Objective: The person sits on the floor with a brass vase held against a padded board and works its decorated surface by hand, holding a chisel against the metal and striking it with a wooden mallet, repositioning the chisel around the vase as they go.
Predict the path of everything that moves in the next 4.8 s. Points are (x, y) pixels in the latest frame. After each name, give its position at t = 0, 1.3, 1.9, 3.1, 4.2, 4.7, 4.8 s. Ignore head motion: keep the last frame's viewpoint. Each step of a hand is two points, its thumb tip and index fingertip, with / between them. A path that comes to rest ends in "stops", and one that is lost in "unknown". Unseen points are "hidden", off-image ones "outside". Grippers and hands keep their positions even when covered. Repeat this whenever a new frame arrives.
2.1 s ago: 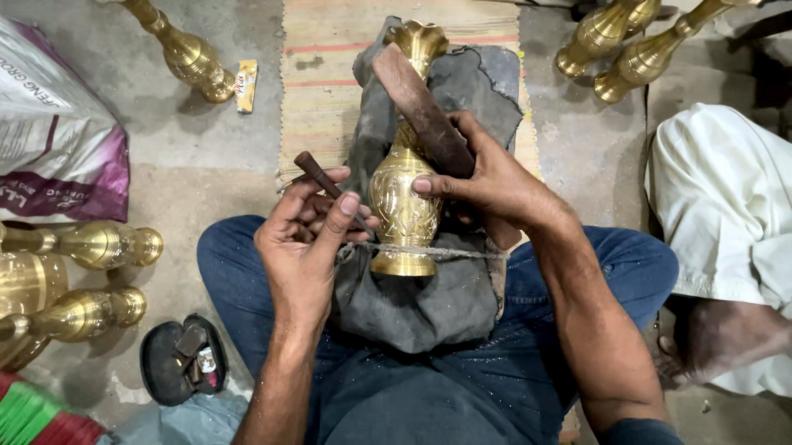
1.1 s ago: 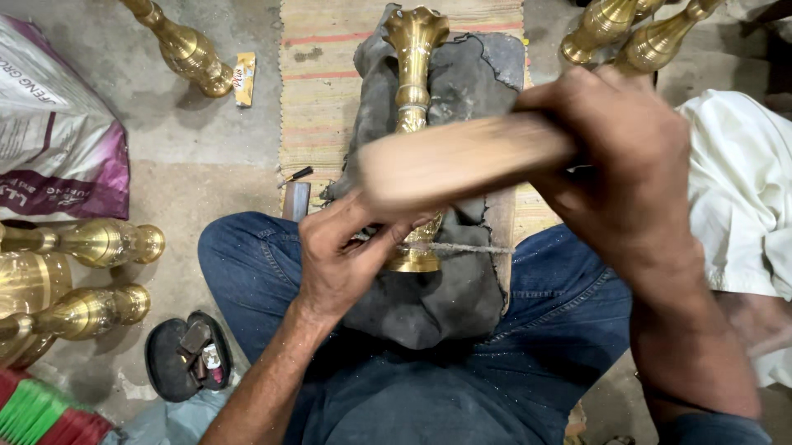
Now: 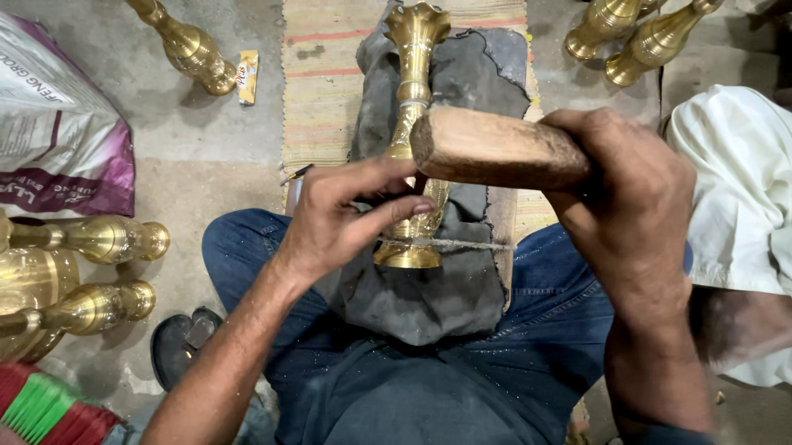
metal chisel: (420, 184) (461, 233) (466, 226) (464, 232) (440, 244) (292, 158) (271, 165)
wooden mallet stick: (526, 155) (562, 238) (571, 237) (687, 236) (543, 243) (568, 165) (520, 143)
left hand: (416, 209)/(417, 171) (437, 244)/(473, 220) (435, 240)/(470, 210) (431, 246)/(467, 220) (415, 251)/(460, 230) (319, 175)/(314, 154) (291, 170)/(281, 144)
right hand: (543, 166)/(558, 130) (583, 187)/(615, 187) (573, 181)/(594, 189) (588, 185)/(607, 192) (571, 185)/(595, 188) (507, 190)/(527, 176) (478, 186)/(491, 153)

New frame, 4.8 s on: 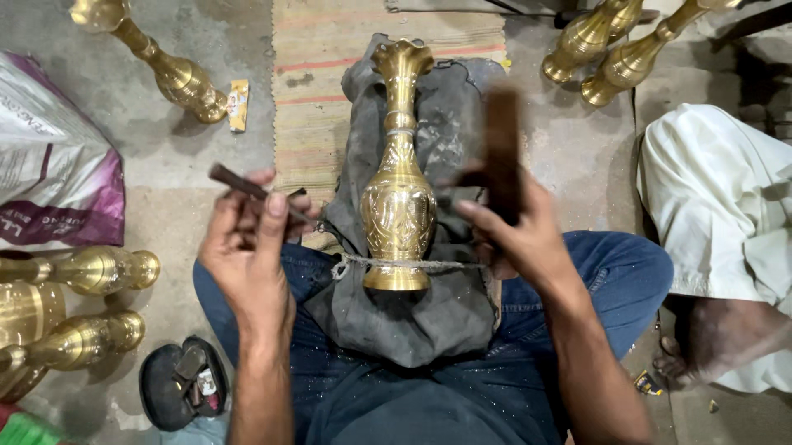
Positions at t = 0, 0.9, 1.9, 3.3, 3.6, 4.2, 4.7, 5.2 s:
engraved brass vase: (398, 168) (398, 168) (407, 177) (426, 137) stops
metal chisel: (262, 195) (325, 183) (414, 114) (476, 180) (472, 177) (467, 168) (459, 158) (447, 145)
wooden mallet stick: (501, 167) (462, 124) (442, 170) (589, 189) (525, 199) (581, 169) (541, 171) (511, 149)
left hand: (282, 199)/(272, 175) (342, 190)/(335, 164) (422, 140)/(421, 117) (463, 203)/(477, 180) (456, 198)/(469, 174) (458, 186)/(465, 159) (451, 183)/(457, 153) (443, 170)/(444, 140)
right hand: (464, 209)/(474, 177) (441, 161)/(441, 138) (432, 202)/(439, 166) (534, 201)/(552, 201) (527, 208)/(539, 204) (526, 203)/(539, 208) (523, 191)/(541, 182) (521, 172)/(546, 162)

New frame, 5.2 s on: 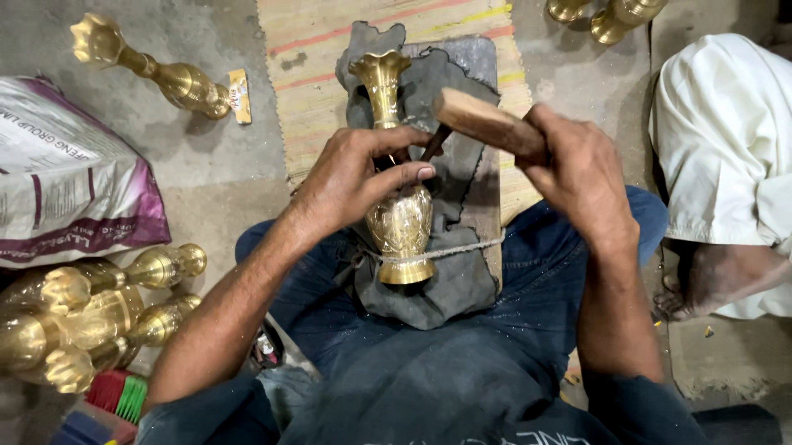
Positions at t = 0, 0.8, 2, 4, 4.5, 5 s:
metal chisel: (432, 146) (418, 148) (406, 149) (347, 181) (352, 179) (356, 171)
wooden mallet stick: (501, 127) (524, 81) (471, 105) (332, 85) (358, 97) (371, 84)
left hand: (430, 172)/(430, 139) (418, 172)/(416, 140) (409, 175)/(407, 148) (368, 184)/(340, 178) (372, 177)/(346, 180) (378, 174)/(359, 178)
right hand: (512, 149)/(535, 138) (498, 132)/(517, 119) (493, 119)/(507, 103) (383, 64)/(374, 42) (389, 55)/(386, 18) (404, 56)/(395, 27)

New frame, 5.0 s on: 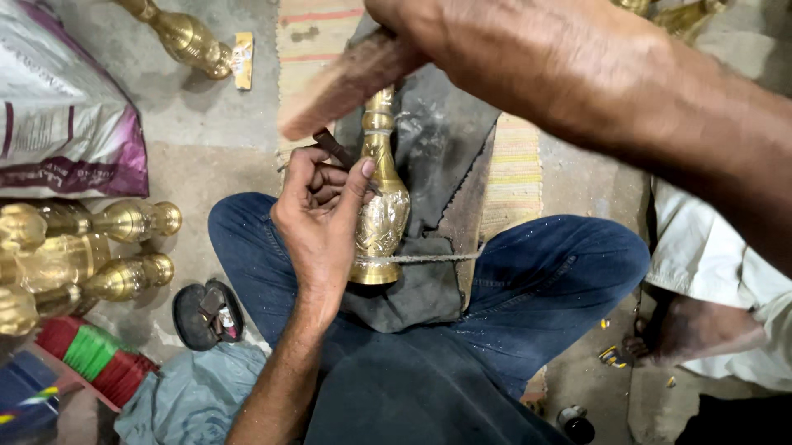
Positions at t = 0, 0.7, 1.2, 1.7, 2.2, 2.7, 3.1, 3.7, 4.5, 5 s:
metal chisel: (343, 157) (370, 143) (384, 142) (396, 144) (402, 142) (405, 148) (405, 151) (399, 156) (400, 164) (397, 167)
wooden mallet stick: (365, 68) (425, 61) (449, 48) (494, 68) (466, 90) (464, 110) (507, 85) (513, 89) (465, 121) (443, 140)
left hand: (365, 165)/(345, 165) (386, 161)/(372, 143) (395, 162)/(388, 133) (403, 169)/(401, 137) (406, 167)/(398, 132) (409, 177)/(400, 146) (406, 180)/(400, 144) (402, 182)/(395, 147) (404, 192)/(392, 165) (404, 196)/(392, 165)
right hand: (405, 45)/(398, 11) (470, 67)/(464, 43) (483, 89)/(493, 55) (478, 119)/(490, 86) (484, 119)/(510, 110) (481, 129)/(494, 109) (484, 130)/(499, 104) (502, 121)/(515, 100) (484, 128)/(500, 101) (476, 137)/(487, 121)

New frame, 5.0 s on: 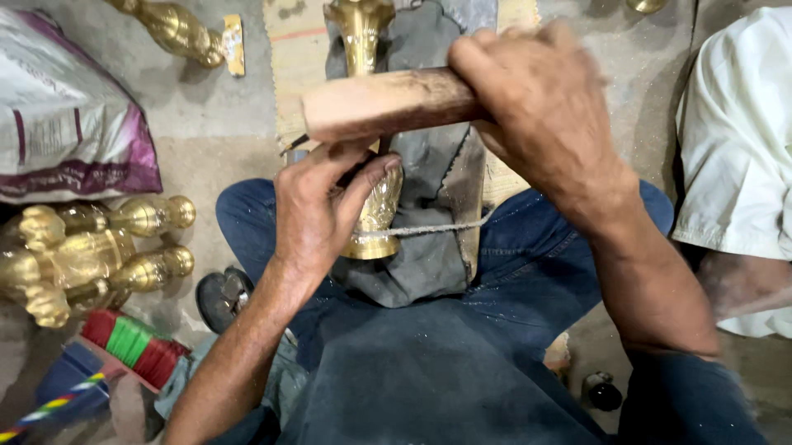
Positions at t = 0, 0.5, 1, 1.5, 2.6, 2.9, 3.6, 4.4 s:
metal chisel: (384, 134) (380, 137) (385, 147) (377, 145) (375, 153) (374, 155) hidden hidden
wooden mallet stick: (427, 99) (451, 85) (444, 82) (472, 51) (446, 86) (440, 100) (469, 127) (462, 119)
left hand: (394, 164)/(378, 131) (391, 162)/(375, 129) (390, 174)/(373, 144) (387, 172)/(367, 135) (385, 178)/(362, 150) (384, 178)/(366, 151) (387, 182)/(371, 165) (374, 185)/(360, 169)
right hand: (462, 93)/(469, 72) (470, 91)/(487, 57) (475, 109)/(490, 73) (482, 103)/(498, 66) (487, 111)/(506, 82) (488, 123)/(504, 76) (494, 125)/(507, 89) (492, 127)/(506, 96)

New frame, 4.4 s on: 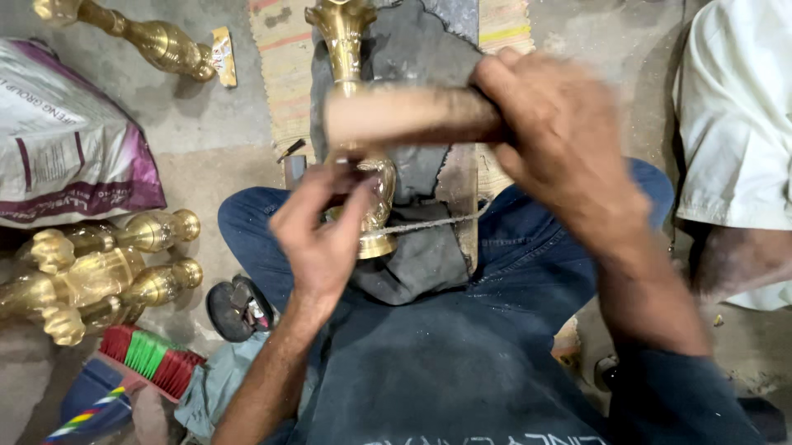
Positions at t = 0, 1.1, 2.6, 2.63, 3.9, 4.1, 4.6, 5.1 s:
engraved brass vase: (361, 153) (388, 138) (395, 120) stops
metal chisel: hidden (325, 160) (455, 154) (454, 154) (460, 148) (459, 157) (456, 161) (456, 172)
wooden mallet stick: (445, 115) (421, 114) (550, 133) (550, 130) (621, 137) (633, 135) (622, 146) (548, 162)
left hand: (366, 186)/(350, 172) (332, 160)/(333, 146) (449, 184)/(458, 143) (450, 183)/(458, 141) (453, 177)/(462, 140) (450, 182)/(460, 146) (448, 188)/(459, 148) (446, 196)/(464, 156)
right hand: (476, 120)/(487, 88) (391, 190)/(427, 116) (553, 184)/(587, 138) (555, 180)/(591, 138) (558, 167)/(595, 139) (568, 169)/(592, 165) (563, 178)/(600, 170) (569, 180)/(592, 172)

